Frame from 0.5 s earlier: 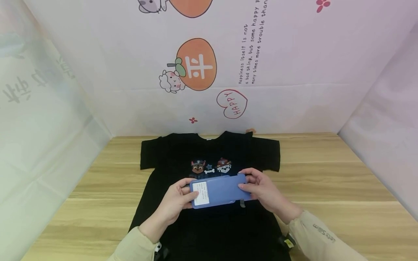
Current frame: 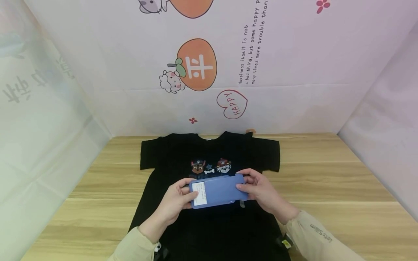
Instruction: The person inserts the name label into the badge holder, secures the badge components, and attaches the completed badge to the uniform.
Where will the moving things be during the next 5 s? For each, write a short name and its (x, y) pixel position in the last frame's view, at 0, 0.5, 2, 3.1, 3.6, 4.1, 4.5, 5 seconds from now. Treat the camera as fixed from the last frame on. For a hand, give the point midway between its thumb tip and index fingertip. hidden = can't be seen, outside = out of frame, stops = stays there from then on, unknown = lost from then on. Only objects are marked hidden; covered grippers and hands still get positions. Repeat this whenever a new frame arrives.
blue badge holder with ID card: (212, 192) (212, 192) (212, 193) (212, 192) (206, 193) stops
blue sliding back cover: (226, 190) (222, 192) (217, 192) (213, 192) (207, 193) stops
left hand: (203, 187) (202, 188) (204, 187) (202, 187) (197, 188) stops
right hand: (241, 180) (237, 181) (233, 182) (234, 177) (243, 173) (241, 177) (240, 183) (240, 186)

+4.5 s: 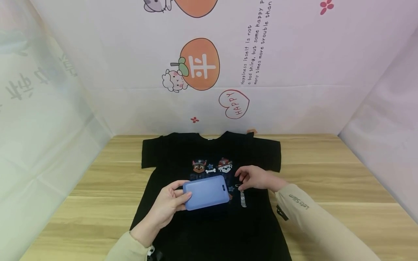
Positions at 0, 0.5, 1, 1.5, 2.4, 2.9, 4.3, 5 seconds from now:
metal badge pin with clear strap: (242, 196) (242, 196) (243, 194) (242, 194) (243, 192) (241, 185) (235, 180) (230, 178)
right hand: (241, 182) (241, 186) (242, 189) (242, 189) (242, 184) (243, 177) (239, 172) (236, 171)

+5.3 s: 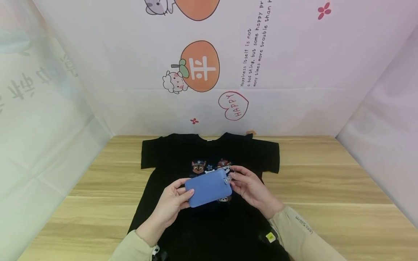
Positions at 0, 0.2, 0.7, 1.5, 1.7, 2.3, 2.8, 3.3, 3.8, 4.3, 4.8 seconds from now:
blue badge holder with ID card: (208, 188) (208, 189) (209, 189) (220, 190) (216, 190) (216, 195) (215, 202) (214, 203) (213, 205) (211, 207) (211, 208)
blue sliding back cover: (209, 188) (209, 189) (209, 189) (220, 190) (216, 190) (216, 195) (215, 202) (214, 203) (213, 205) (211, 207) (211, 208)
metal badge pin with clear strap: (229, 178) (229, 178) (226, 175) (226, 174) (225, 176) (224, 177) (222, 180) (221, 179) (222, 178) (221, 181) (222, 184)
left hand: (198, 185) (199, 186) (202, 189) (206, 183) (210, 181) (219, 181) (222, 187) (224, 187) (224, 189) (224, 191) (225, 193)
right hand: (235, 171) (235, 171) (232, 167) (230, 167) (230, 168) (226, 170) (224, 170) (223, 169) (224, 167) (223, 172) (224, 175)

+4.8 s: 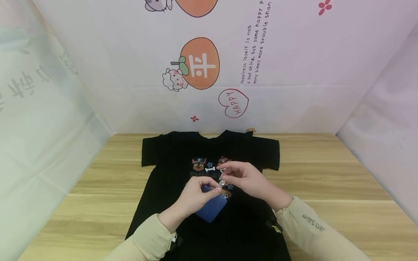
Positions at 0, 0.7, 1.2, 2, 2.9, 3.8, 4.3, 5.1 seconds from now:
blue badge holder with ID card: (211, 205) (208, 207) (210, 210) (215, 206) (223, 209) (215, 214) (224, 213) (226, 213)
blue sliding back cover: (211, 205) (210, 208) (211, 211) (215, 206) (223, 209) hidden hidden hidden
metal badge pin with clear strap: (222, 182) (222, 185) (223, 185) (224, 180) (229, 179) (229, 186) stops
left hand: (225, 191) (225, 194) (227, 194) (229, 191) (232, 190) (233, 193) (236, 195) (235, 189)
right hand: (225, 173) (225, 174) (227, 176) (234, 174) (237, 174) (236, 184) (237, 181) (239, 180)

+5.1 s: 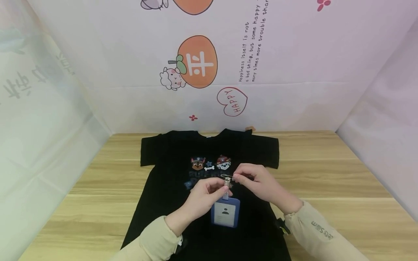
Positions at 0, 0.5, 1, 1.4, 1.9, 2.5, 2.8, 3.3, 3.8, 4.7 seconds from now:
blue badge holder with ID card: (225, 212) (226, 210) (228, 210) (228, 211) (227, 214) (228, 215) (228, 215) (229, 212) (229, 207) (229, 197)
metal badge pin with clear strap: (227, 183) (227, 181) (227, 182) (227, 183) (226, 187) (227, 189) (227, 188) (229, 183) (229, 174) (230, 167)
left hand: (234, 189) (229, 177) (230, 173) (230, 174) (229, 179) (229, 180) (230, 179) (230, 172) (230, 166) (233, 160)
right hand: (238, 179) (238, 178) (239, 176) (238, 177) (236, 180) (236, 181) (237, 180) (241, 173) (255, 154) (251, 152)

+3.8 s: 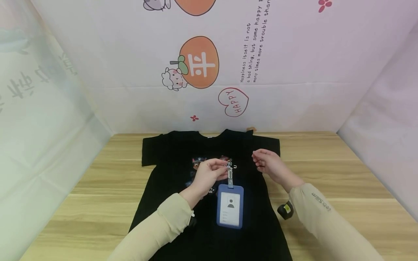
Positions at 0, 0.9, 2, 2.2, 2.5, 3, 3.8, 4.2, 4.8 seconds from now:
blue badge holder with ID card: (230, 207) (230, 197) (230, 194) (230, 194) (231, 194) (231, 194) (232, 192) stops
metal badge pin with clear strap: (230, 174) (232, 168) (234, 167) (234, 167) (235, 167) (236, 168) (238, 167) stops
left hand: (231, 166) (234, 161) (236, 161) (237, 160) (238, 161) (239, 162) (241, 161) stops
right hand: (257, 154) (252, 152) (249, 160) stops

